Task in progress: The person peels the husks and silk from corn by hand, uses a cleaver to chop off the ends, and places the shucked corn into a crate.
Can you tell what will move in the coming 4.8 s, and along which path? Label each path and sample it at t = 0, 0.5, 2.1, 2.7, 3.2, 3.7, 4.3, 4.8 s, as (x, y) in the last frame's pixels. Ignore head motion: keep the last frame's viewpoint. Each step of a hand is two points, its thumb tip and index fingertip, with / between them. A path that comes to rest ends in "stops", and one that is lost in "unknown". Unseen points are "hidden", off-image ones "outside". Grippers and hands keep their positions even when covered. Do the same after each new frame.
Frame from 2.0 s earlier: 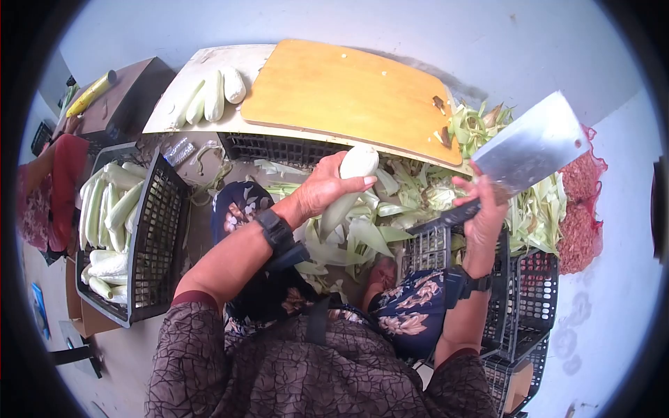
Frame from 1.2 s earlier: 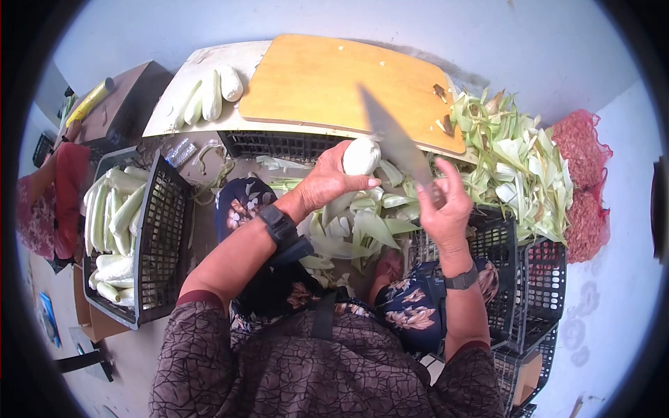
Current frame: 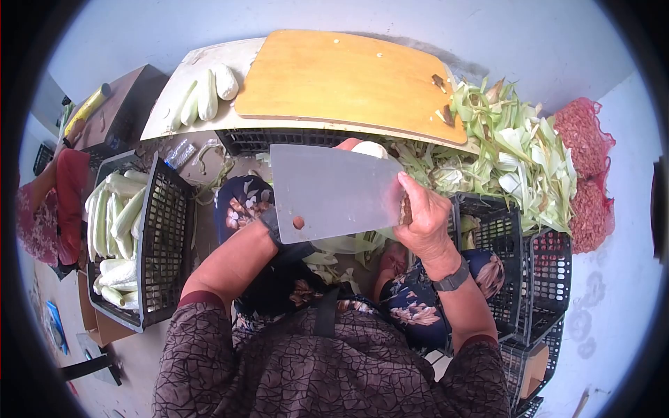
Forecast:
steel cleaver with black handle: (340, 191) (339, 208) (455, 112) (348, 189) (333, 205) (329, 215) (327, 217) (344, 175)
pale green ear of corn: (369, 150) (366, 155) (357, 164) (369, 148) hidden hidden hidden hidden
left hand: (376, 186)/(383, 156) (372, 179)/(361, 160) (370, 183)/(366, 146) (377, 186)/(374, 155) unknown
right hand: (402, 204)/(404, 171) (399, 196)/(405, 171) (449, 158)/(455, 160) (405, 206)/(414, 182) (402, 214)/(409, 191) (402, 215)/(408, 197) (400, 218)/(407, 203) (401, 204)/(409, 195)

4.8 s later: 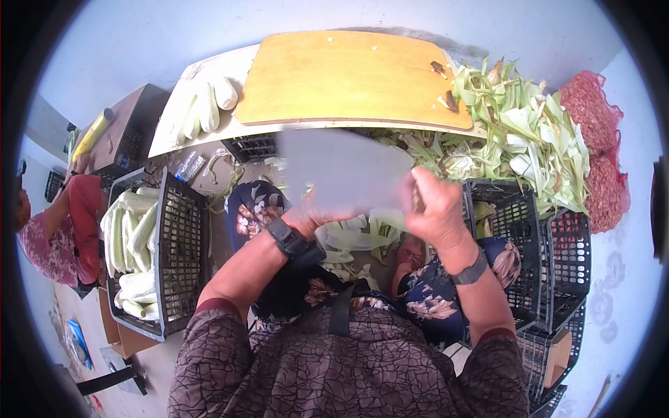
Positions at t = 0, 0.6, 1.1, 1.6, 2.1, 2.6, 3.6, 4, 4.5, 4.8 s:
steel cleaver with black handle: (345, 172) (425, 115) (332, 218) (336, 221) (423, 115) (426, 109) (332, 211) (335, 204) (332, 211) (335, 210)
pale green ear of corn: hidden (363, 164) (372, 157) (368, 156) (380, 191) (349, 151) (365, 154) stops
left hand: (380, 194)/(379, 160) (379, 179)/(377, 147) (371, 202)/(371, 174) (380, 180)/(376, 152) (381, 210)/(392, 177) (367, 170)/(360, 132) (371, 186)/(365, 165) (370, 185)/(364, 165) (374, 183)/(369, 164) (352, 182)/(350, 164)
right hand: (406, 196)/(412, 186) (426, 170)/(433, 171) (401, 212)/(407, 185) (395, 210)/(408, 197) (440, 153)/(451, 157) (430, 161)/(439, 164) (406, 210)/(407, 192) (401, 208)/(407, 182) (400, 208)/(406, 194) (398, 206)/(406, 182)

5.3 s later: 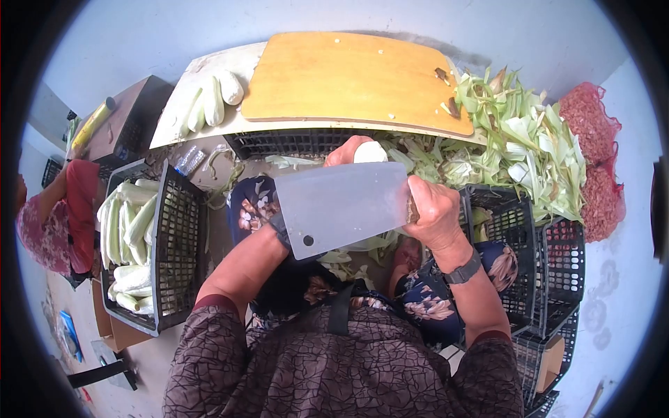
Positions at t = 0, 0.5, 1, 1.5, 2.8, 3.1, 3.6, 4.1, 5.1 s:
steel cleaver with black handle: (344, 205) (350, 205) (347, 213) (358, 197) (352, 202) (346, 215) (339, 233) (484, 103) (350, 209)
pale green ear of corn: (370, 154) (372, 155) (370, 159) (367, 154) (375, 152) (375, 159) (379, 166) (373, 170) (373, 153)
left hand: (379, 170)/(376, 154) (379, 175)/(376, 159) (381, 178)/(375, 158) (375, 179)/(373, 158) (385, 177)/(375, 163) (326, 181)/(333, 178) (334, 188)/(330, 185) (386, 201)/(380, 160) (385, 171)/(372, 145)
right hand: (395, 203)/(412, 186) (400, 199)/(417, 187) (401, 203)/(415, 188) (414, 200)/(421, 186) (415, 203)/(425, 192) (409, 210)/(421, 196) (396, 218)/(413, 195) (468, 151)/(470, 162) (400, 206)/(411, 184)

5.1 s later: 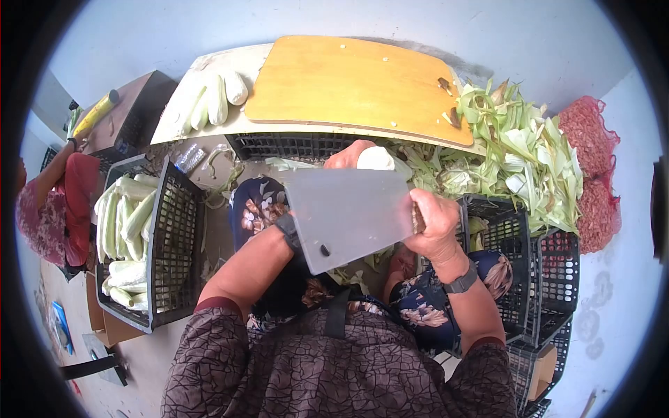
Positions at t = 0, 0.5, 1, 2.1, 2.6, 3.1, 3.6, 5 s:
steel cleaver with black handle: (351, 214) (347, 211) (345, 217) (401, 113) (408, 104) stops
pale green ear of corn: (375, 160) (379, 160) (379, 163) (318, 142) (316, 132) (326, 132) (395, 157) (415, 181)
left hand: (387, 179)/(375, 152) (392, 181)/(383, 157) (390, 195)/(385, 162) (267, 110)/(292, 109) (260, 115)/(284, 104) (277, 114)/(301, 103) (332, 114)/(376, 130) (386, 211)/(392, 175)
right hand: (400, 213)/(412, 192) (402, 215)/(415, 191) (406, 217)/(413, 205) (412, 147)/(432, 143) (410, 128)/(416, 125) (389, 145)/(379, 159) (464, 170)/(461, 166) (444, 177)/(440, 182)

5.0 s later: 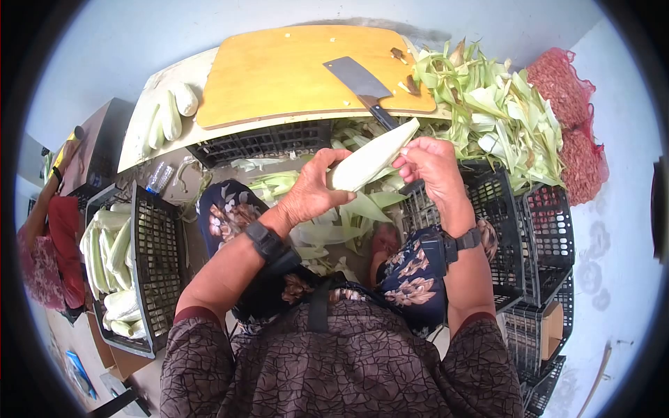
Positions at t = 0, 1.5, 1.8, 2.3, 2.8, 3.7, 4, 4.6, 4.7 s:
pale green ear of corn: (373, 158) (298, 118) (330, 124) (365, 171) (367, 171) (367, 165) (366, 171) (375, 160) (376, 161)
left hand: (349, 194)/(348, 156) (277, 112)/(319, 116) (315, 137)/(332, 130) (344, 174)/(364, 164) (345, 160)/(364, 169) (304, 123)/(371, 161) (326, 139)/(368, 171) (351, 197)/(361, 157) (353, 198)/(364, 156)
right hand: (403, 148)/(399, 154) (398, 143)/(396, 156) (385, 147)/(378, 146) (409, 136)/(396, 121) (423, 126)/(410, 132) (418, 126)/(412, 138) (416, 127)/(407, 140) (463, 118)/(428, 118) (469, 127)/(439, 116)

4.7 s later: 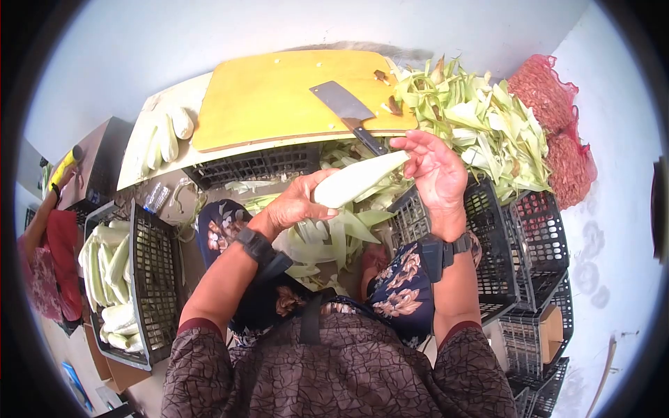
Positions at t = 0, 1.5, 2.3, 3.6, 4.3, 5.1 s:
steel cleaver with black handle: (345, 104) (345, 104) (341, 102) (324, 21) (336, 85) (304, 54)
pale green ear of corn: (358, 180) (256, 112) (272, 123) (275, 117) (261, 117) (247, 111)
left hand: (336, 215)/(347, 176) (239, 131)/(239, 114) (257, 139)/(254, 126) (264, 132)/(258, 121) (240, 130)/(248, 125) (210, 147)/(241, 126)
right hand: (442, 141)/(413, 133) (423, 133)/(426, 130) (356, 141)/(363, 124) (337, 70)/(340, 78) (347, 116)/(362, 122) (251, 108)/(255, 81)

